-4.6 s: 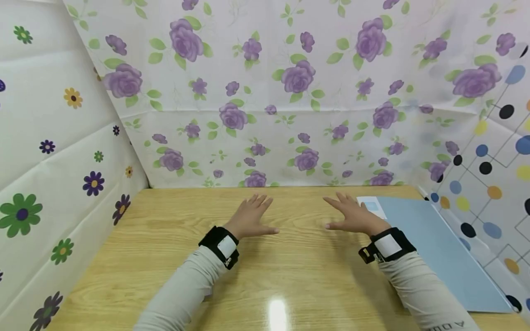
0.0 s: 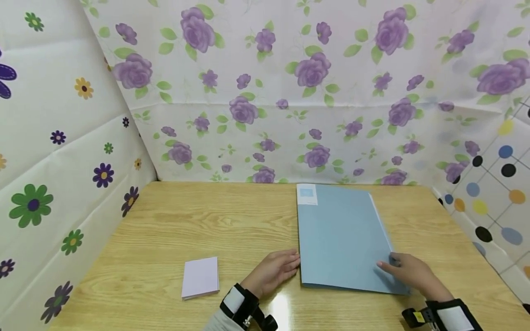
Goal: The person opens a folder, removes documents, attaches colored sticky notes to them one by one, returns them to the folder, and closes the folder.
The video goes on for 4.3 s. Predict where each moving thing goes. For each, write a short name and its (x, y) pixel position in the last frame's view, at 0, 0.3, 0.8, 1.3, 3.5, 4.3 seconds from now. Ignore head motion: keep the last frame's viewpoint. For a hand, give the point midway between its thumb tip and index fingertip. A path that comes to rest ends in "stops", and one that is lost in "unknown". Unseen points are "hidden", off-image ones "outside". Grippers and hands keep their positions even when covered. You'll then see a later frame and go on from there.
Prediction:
light blue folder: (345, 236) (341, 237) (341, 238) (343, 237) (349, 231) (321, 224)
left hand: (293, 252) (289, 253) (288, 252) (320, 263) (324, 272) (307, 275)
right hand: (376, 258) (374, 259) (378, 254) (391, 253) (392, 255) (389, 258)

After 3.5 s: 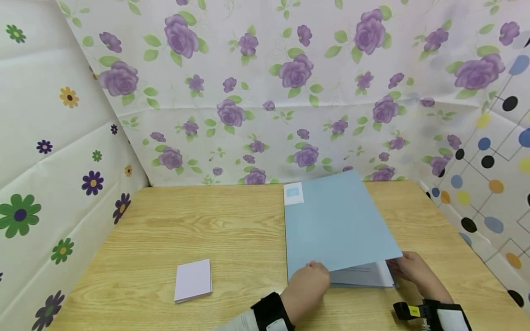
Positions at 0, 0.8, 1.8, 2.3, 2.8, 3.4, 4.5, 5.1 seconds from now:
light blue folder: (338, 228) (311, 222) (282, 235) (283, 235) stops
left hand: (314, 269) (296, 272) (270, 275) (260, 274) (251, 276) (250, 279) (249, 271) (223, 248)
right hand: (381, 249) (378, 253) (377, 252) (375, 251) (374, 251) (375, 252) (375, 252) (370, 254)

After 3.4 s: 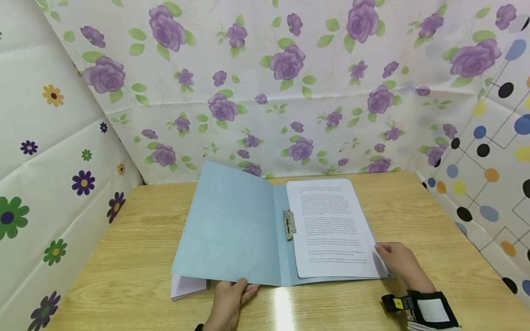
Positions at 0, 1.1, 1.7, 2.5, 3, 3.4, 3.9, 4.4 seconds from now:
left hand: (245, 274) (244, 267) (217, 245) (241, 216) (255, 201) (264, 194) (284, 213) (286, 217)
right hand: (370, 244) (370, 244) (365, 246) (363, 254) stops

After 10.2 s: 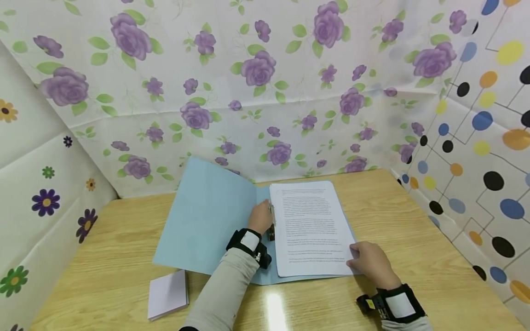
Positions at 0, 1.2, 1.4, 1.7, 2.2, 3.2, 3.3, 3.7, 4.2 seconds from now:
light blue folder: (261, 232) (256, 225) (256, 225) (256, 225) (256, 225) (256, 225) (256, 225) (256, 225) (288, 216)
stack of printed white documents: (311, 228) (313, 230) (314, 230) (320, 231) (334, 231) (347, 236) (346, 236) (349, 233) (344, 229)
left hand: (267, 207) (275, 243) (276, 242) (282, 239) (295, 240) (308, 240) (309, 241) (318, 251) (325, 287)
right hand: (345, 254) (354, 239) (355, 239) (361, 241) (375, 243) (386, 229) (373, 222) (300, 198) (304, 200)

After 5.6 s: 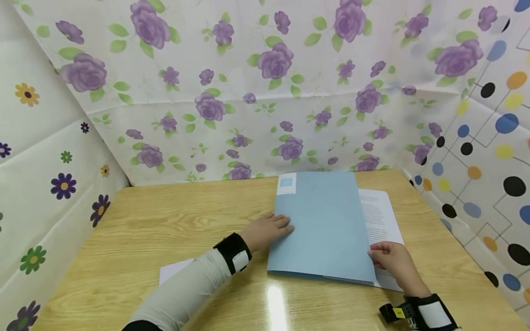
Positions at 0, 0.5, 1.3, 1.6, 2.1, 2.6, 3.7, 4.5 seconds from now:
light blue folder: (320, 224) (320, 228) (295, 236) (277, 233) (248, 232) (218, 216) (180, 214) (158, 215)
left hand: (278, 229) (281, 232) (258, 250) (248, 255) (243, 272) (233, 251) (197, 245) (173, 246)

